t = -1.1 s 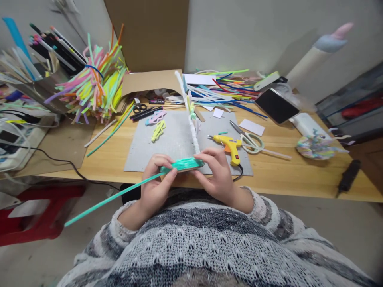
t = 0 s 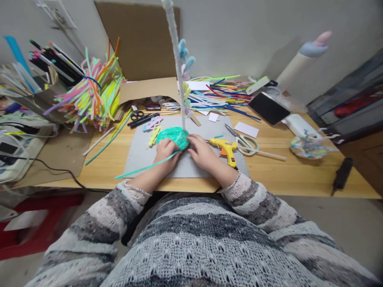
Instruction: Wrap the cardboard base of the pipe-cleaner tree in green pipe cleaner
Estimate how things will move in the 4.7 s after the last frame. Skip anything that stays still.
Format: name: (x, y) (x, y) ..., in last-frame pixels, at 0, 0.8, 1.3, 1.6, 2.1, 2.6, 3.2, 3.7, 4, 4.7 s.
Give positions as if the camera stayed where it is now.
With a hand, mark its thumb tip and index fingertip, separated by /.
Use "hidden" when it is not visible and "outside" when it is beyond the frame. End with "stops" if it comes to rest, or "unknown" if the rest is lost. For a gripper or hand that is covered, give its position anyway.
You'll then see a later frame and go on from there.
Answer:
yellow hot glue gun: (226, 148) (226, 148) (224, 148) (213, 148) (207, 149) (204, 150) (198, 148) (195, 150) (193, 152) (192, 145)
long translucent glue stick: (265, 154) (272, 155) (268, 157) (260, 164) (271, 175) (278, 176) (273, 174) (284, 172) (294, 173) (262, 157)
green pipe cleaner: (148, 167) (173, 172) stops
left hand: (181, 151)/(179, 150) (171, 190)/(176, 176) (228, 179)/(221, 160) (223, 163)/(221, 167) (214, 165)/(216, 167) (208, 164)/(213, 168) (206, 168)/(201, 180) (196, 167)/(203, 180) (197, 171)/(206, 176) (199, 161)/(205, 159)
right hand: (190, 150)/(183, 139) (240, 149)/(235, 145) (244, 151)/(240, 150) (239, 161)/(239, 156) (241, 168)/(237, 165) (240, 170)/(236, 167) (236, 167)/(233, 164) (241, 170)/(232, 164) (246, 173)/(236, 171) (231, 172)/(233, 165)

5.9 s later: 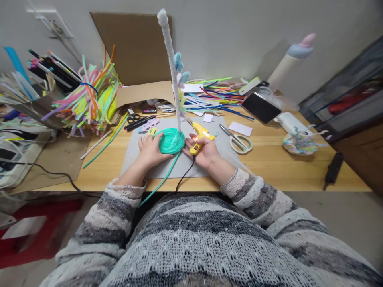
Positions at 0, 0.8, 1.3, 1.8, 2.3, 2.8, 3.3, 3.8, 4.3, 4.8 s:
pipe-cleaner tree with round green base: (171, 141) (179, 150) (171, 156) (175, 157) stops
yellow hot glue gun: (200, 134) (222, 148) (240, 156) (211, 164) (211, 163) (216, 161) (218, 159) stops
long translucent glue stick: (230, 151) (259, 183) (311, 163) (285, 170) (283, 170) (289, 169) (293, 168) (297, 170) (287, 165) (293, 165)
green pipe cleaner: (163, 181) (178, 193) (175, 191) (177, 195) stops
left hand: (172, 155)/(164, 134) (171, 154)/(175, 151) (169, 162)/(167, 157) (173, 163)/(171, 159) stops
right hand: (197, 142)/(193, 135) (218, 162)/(214, 150) (229, 167)/(226, 161) (204, 172)/(206, 175) (205, 170)/(203, 169) (209, 167)/(209, 168) (211, 165)/(214, 169) (214, 163)/(213, 163) (209, 165)/(208, 166) (210, 164)/(212, 167)

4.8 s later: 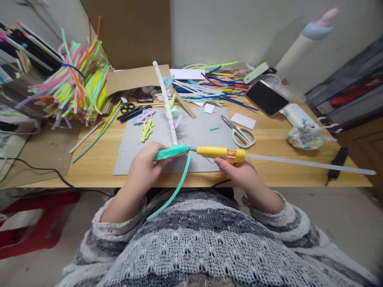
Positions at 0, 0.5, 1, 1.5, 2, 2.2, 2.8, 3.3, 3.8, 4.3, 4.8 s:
pipe-cleaner tree with round green base: (174, 151) (175, 151) (177, 150) (176, 150) (175, 151) (175, 151) (174, 157) (172, 163) (172, 162) (174, 159) (173, 157)
yellow hot glue gun: (221, 153) (215, 167) (214, 164) (218, 163) (236, 136) (223, 140) (220, 140) stops
long translucent glue stick: (310, 164) (313, 195) (310, 193) (313, 192) (306, 169) (288, 147) (259, 156) stops
green pipe cleaner: (177, 191) (176, 196) (171, 206) (185, 216) (254, 165) (217, 204) (188, 218) (149, 220) (123, 198) (131, 179) (134, 171)
left hand: (170, 158)/(168, 154) (177, 157)/(172, 155) (177, 156)/(174, 154) (178, 156)/(173, 154) (176, 156)/(171, 153) (176, 156)/(171, 154) (175, 164)/(171, 159) (173, 168)/(171, 162) (174, 168)/(171, 162) (176, 165)/(171, 162) (174, 166)/(165, 152)
right hand: (212, 159)/(214, 163) (206, 174)/(211, 174) (203, 170)/(212, 174) (207, 168)/(214, 172) (229, 145)/(225, 142) (222, 139)/(219, 145) (195, 154)/(191, 149) (191, 160)/(187, 153) (187, 161)/(186, 156) (184, 159)/(183, 154) (184, 156)/(185, 151)

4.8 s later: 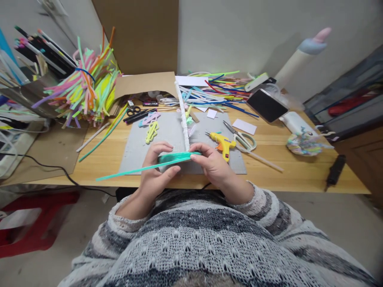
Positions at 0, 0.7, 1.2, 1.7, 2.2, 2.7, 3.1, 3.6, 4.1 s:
yellow hot glue gun: (223, 143) (223, 143) (223, 143) (223, 143) (223, 143) (223, 143) (223, 143) (224, 145) (238, 139)
long translucent glue stick: (260, 159) (260, 159) (260, 159) (260, 159) (260, 159) (260, 159) (260, 159) (264, 161) (279, 159)
green pipe cleaner: (142, 169) (136, 187) (132, 182) (135, 183) (141, 172) (151, 169) (147, 170) (172, 195) (180, 183)
left hand: (180, 166)/(172, 152) (176, 164)/(173, 167) (178, 162)/(172, 167) (180, 163)/(174, 168) (170, 162)/(163, 166) (178, 164)/(171, 161) (184, 161)/(181, 154) (180, 164)/(183, 158) (184, 160)/(185, 154)
right hand: (189, 157)/(190, 153) (192, 158)/(193, 153) (187, 157)/(183, 155) (183, 161)/(184, 158) (187, 156)/(189, 154) (191, 153)/(192, 151) (194, 154)/(191, 148) (220, 151)/(230, 162) (236, 155)/(232, 148)

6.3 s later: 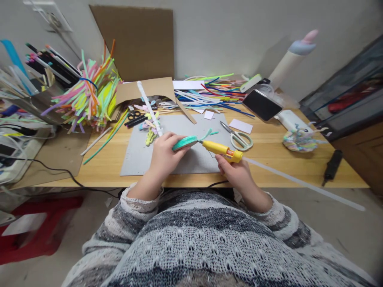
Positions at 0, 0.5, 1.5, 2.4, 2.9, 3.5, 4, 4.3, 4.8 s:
yellow hot glue gun: (223, 151) (224, 152) (224, 152) (224, 153) (221, 155) (215, 159) (214, 162) (228, 152) (227, 146)
long translucent glue stick: (302, 183) (308, 187) (304, 188) (309, 187) (308, 189) (304, 193) (307, 204) (291, 174) (284, 155)
green pipe cleaner: (206, 136) (207, 140) (207, 135) (212, 136) (214, 137) (217, 138) (218, 138) (205, 130) (188, 139)
left hand: (188, 146)/(188, 140) (189, 147)/(189, 140) (182, 148)/(184, 140) (185, 147)/(183, 142) (188, 147)/(184, 144) (184, 150)/(185, 144) (183, 150)/(185, 144) (182, 146)/(179, 141) (179, 150)/(172, 143)
right hand: (215, 156)/(214, 159) (215, 158)/(215, 161) (217, 157)/(217, 162) (216, 159)/(218, 164) (211, 161)/(210, 161) (206, 166)/(207, 167) (206, 171)/(212, 173) (223, 155)/(221, 159) (224, 146)/(231, 163)

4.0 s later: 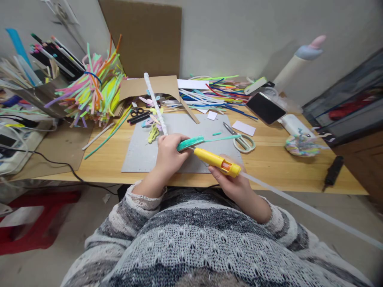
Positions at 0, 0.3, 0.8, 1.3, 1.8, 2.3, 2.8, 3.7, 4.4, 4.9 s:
pipe-cleaner tree with round green base: (190, 143) (184, 140) (184, 143) (185, 154) (185, 158) (185, 158) (186, 158) (190, 158) stops
yellow hot glue gun: (218, 162) (232, 153) (230, 147) stops
long translucent glue stick: (311, 208) (295, 177) (287, 159) (266, 163) stops
green pipe cleaner: (223, 139) (210, 130) (193, 138) (190, 166) (198, 147) (178, 151) (170, 160) (166, 163) (166, 165) (167, 168)
left hand: (187, 149)/(189, 143) (185, 145)/(183, 139) (183, 148)/(177, 142) (184, 161)/(180, 155) (183, 162)/(179, 155) (183, 162)/(180, 156) (186, 164)/(184, 157) (184, 159)/(181, 163) (180, 159)/(176, 163) (181, 161)/(178, 165)
right hand: (209, 171)/(215, 173) (227, 156)/(224, 160) (227, 147)/(233, 164) (225, 149)/(218, 144) (208, 152)/(196, 148) (206, 152)/(196, 149) (200, 154)/(195, 152) (202, 156)/(195, 154) (204, 152)/(194, 151) (201, 151)/(193, 153)

